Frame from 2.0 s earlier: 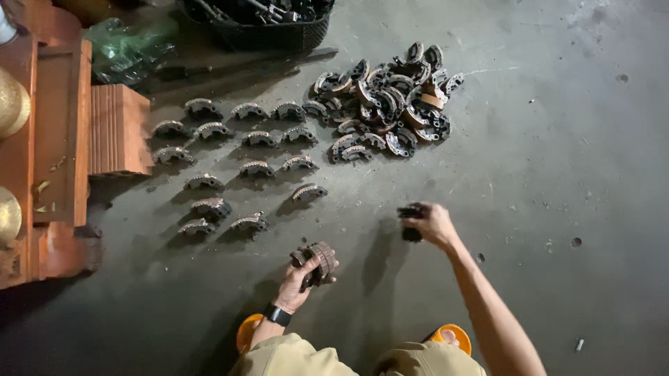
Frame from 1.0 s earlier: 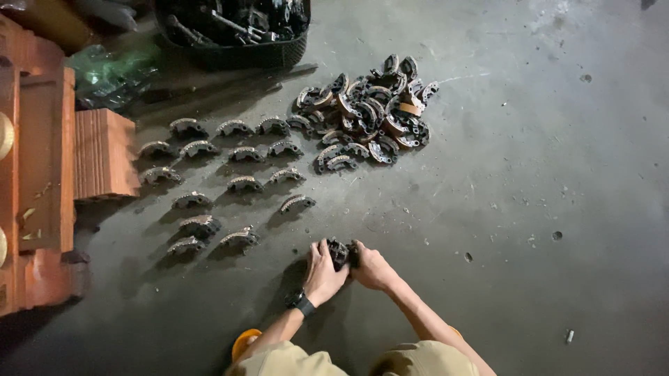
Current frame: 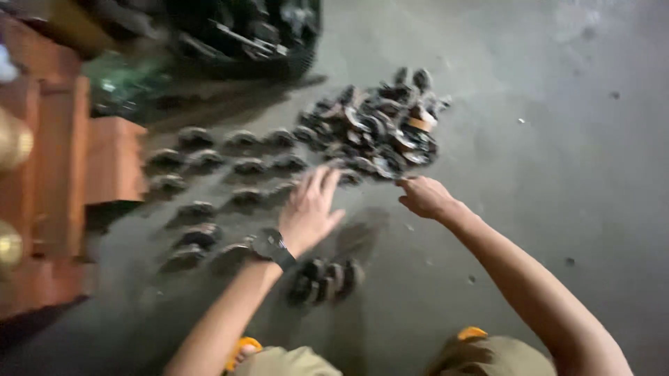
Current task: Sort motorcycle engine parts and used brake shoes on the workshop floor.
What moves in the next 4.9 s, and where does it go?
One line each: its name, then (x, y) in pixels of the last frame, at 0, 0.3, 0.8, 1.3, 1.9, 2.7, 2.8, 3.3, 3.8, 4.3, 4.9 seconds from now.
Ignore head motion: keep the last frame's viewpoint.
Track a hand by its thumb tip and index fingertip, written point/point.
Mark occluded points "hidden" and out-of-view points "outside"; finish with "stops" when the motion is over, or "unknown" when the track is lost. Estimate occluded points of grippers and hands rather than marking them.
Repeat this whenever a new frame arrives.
tan-lined brake shoe: hidden hidden (428, 150) (441, 164) (418, 206) (426, 208) stops
worn curved brake shoe: hidden hidden hidden hidden (425, 145) (425, 145) (425, 145) (476, 122) (456, 118) stops
left hand: (343, 215)/(334, 172) (371, 178)/(368, 146) (381, 192)/(366, 156) (374, 177)/(368, 156) (420, 206)/(423, 193) (381, 242)/(364, 192) stops
right hand: (402, 201)/(400, 186) (431, 181)/(427, 171) (437, 137)/(438, 134) (460, 163)/(466, 158) (433, 214)/(427, 208) (443, 183)/(446, 181) (440, 169)/(444, 163) (478, 122)/(482, 123) (428, 160)/(432, 147) (384, 181)/(384, 173) (391, 145)/(401, 132)

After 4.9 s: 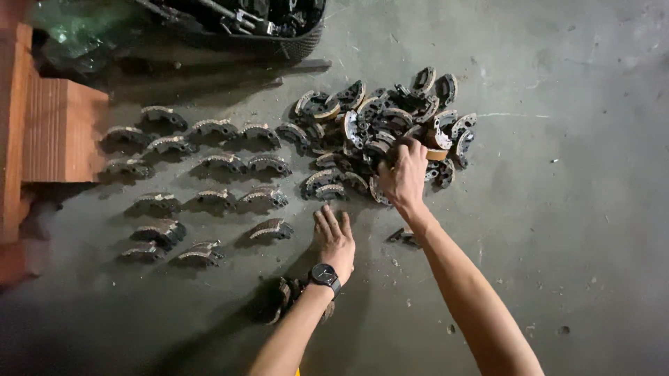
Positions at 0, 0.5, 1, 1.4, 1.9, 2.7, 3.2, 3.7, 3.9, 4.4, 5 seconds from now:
dark brake shoe: (395, 153) (409, 168) (416, 188) (505, 159) (515, 139) stops
silver brake shoe with tan lining: (440, 132) (440, 132) (440, 132) (440, 132) (440, 132) (440, 132) (446, 140) (475, 137) (461, 177) (443, 214) (407, 235)
orange-lined brake shoe: (435, 155) (435, 155) (435, 155) (435, 155) (448, 152) (469, 151) hidden hidden hidden hidden hidden
right hand: (381, 164)/(396, 151) (406, 180)/(403, 152) (409, 191)/(399, 172) (489, 160)/(510, 156) (431, 165)/(452, 137) (464, 153)/(479, 145) (432, 148)/(454, 111) (478, 147)/(483, 134) (495, 176)/(466, 176) (450, 209)/(448, 196) (405, 249)/(407, 225)

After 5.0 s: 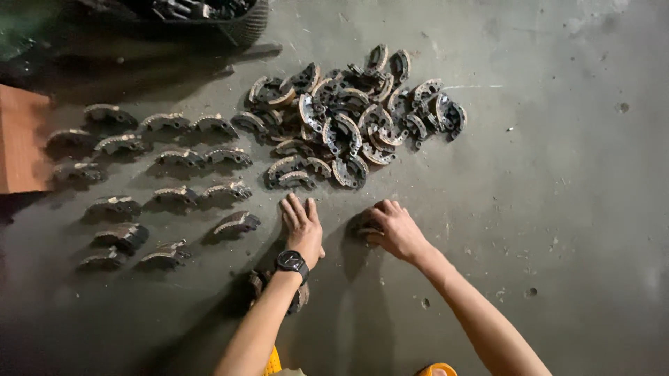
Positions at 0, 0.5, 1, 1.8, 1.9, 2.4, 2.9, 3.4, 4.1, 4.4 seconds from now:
grey brake shoe with brown lining: (348, 133) (343, 130) (409, 115) (413, 130) (413, 130) (413, 130) (413, 130) (413, 130) (413, 130) hidden
orange-lined brake shoe: hidden hidden hidden (400, 148) (422, 126) (427, 115) stops
silver-grey brake shoe: hidden hidden hidden hidden (393, 151) (399, 151) (436, 150) (443, 143) stops
worn curved brake shoe: hidden hidden hidden (377, 160) (377, 160) (377, 160) (377, 160) (377, 160) (369, 148) (375, 139)
right hand: (367, 232)/(368, 208) (343, 136)/(352, 124) (402, 112)/(409, 111) (393, 146)/(417, 128) (422, 135)/(442, 138) (405, 160)/(403, 141) (460, 143)/(442, 140) (459, 129)/(460, 128) (363, 143)/(373, 132) (365, 138)/(379, 129)

